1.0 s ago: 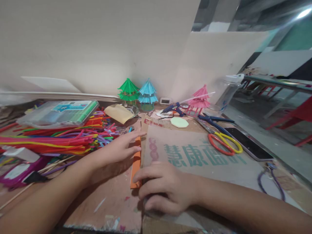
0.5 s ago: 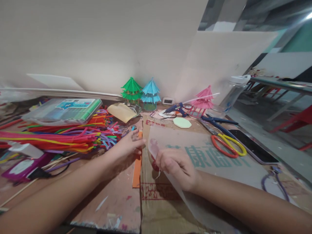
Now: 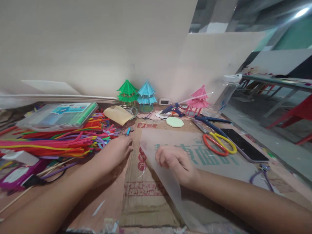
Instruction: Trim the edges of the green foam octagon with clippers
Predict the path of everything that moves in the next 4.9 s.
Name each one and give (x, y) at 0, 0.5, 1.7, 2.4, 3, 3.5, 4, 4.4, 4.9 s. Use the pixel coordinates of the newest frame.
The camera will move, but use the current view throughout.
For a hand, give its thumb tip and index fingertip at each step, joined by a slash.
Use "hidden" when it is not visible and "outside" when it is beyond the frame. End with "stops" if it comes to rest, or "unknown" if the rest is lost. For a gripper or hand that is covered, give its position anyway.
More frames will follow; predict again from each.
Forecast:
translucent plastic sheet: (205, 175) (206, 175) (205, 168) (202, 171) (208, 171) (206, 175) (209, 177) (211, 180) (196, 161)
left hand: (137, 147)/(142, 145) (139, 176)/(149, 149) (138, 125)/(142, 125) unknown
right hand: (167, 154)/(169, 170) (174, 142)/(174, 161) (174, 126)/(179, 145) (142, 194)/(128, 193) (165, 149)/(167, 150) (167, 142)/(169, 145) (165, 143)/(168, 147) (152, 167)/(143, 164) (170, 155)/(160, 148)

